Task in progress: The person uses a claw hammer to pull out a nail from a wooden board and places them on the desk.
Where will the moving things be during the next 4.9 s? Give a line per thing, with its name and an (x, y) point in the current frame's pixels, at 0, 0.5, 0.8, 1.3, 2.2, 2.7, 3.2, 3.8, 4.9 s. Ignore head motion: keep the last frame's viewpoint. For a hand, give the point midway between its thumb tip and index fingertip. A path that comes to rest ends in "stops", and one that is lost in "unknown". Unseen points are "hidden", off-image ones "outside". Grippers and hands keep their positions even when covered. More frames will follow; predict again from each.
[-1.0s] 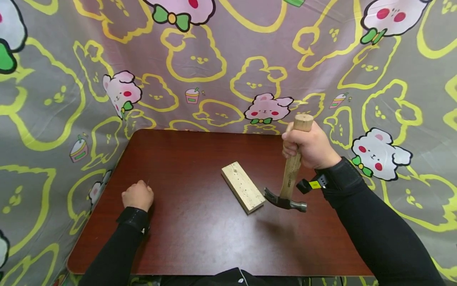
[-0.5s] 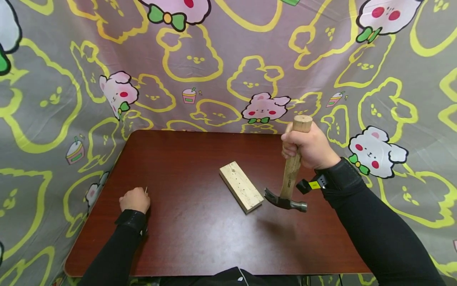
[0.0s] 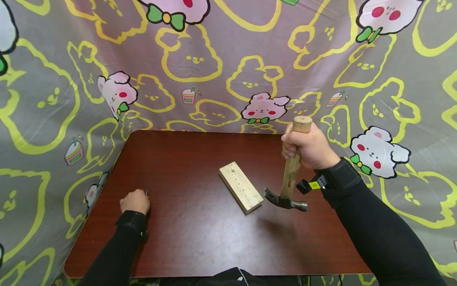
claw hammer with wooden handle: (290, 176) (291, 178) (292, 178) (287, 178) (273, 172) (269, 172) (263, 171) (249, 165) (200, 176)
left hand: (141, 199) (142, 199) (147, 196) (194, 164) (267, 178) (263, 176) (256, 172) (240, 167) (194, 176)
right hand: (284, 142) (284, 143) (286, 143) (281, 143) (266, 140) (267, 137) (261, 132) (258, 116) (302, 136)

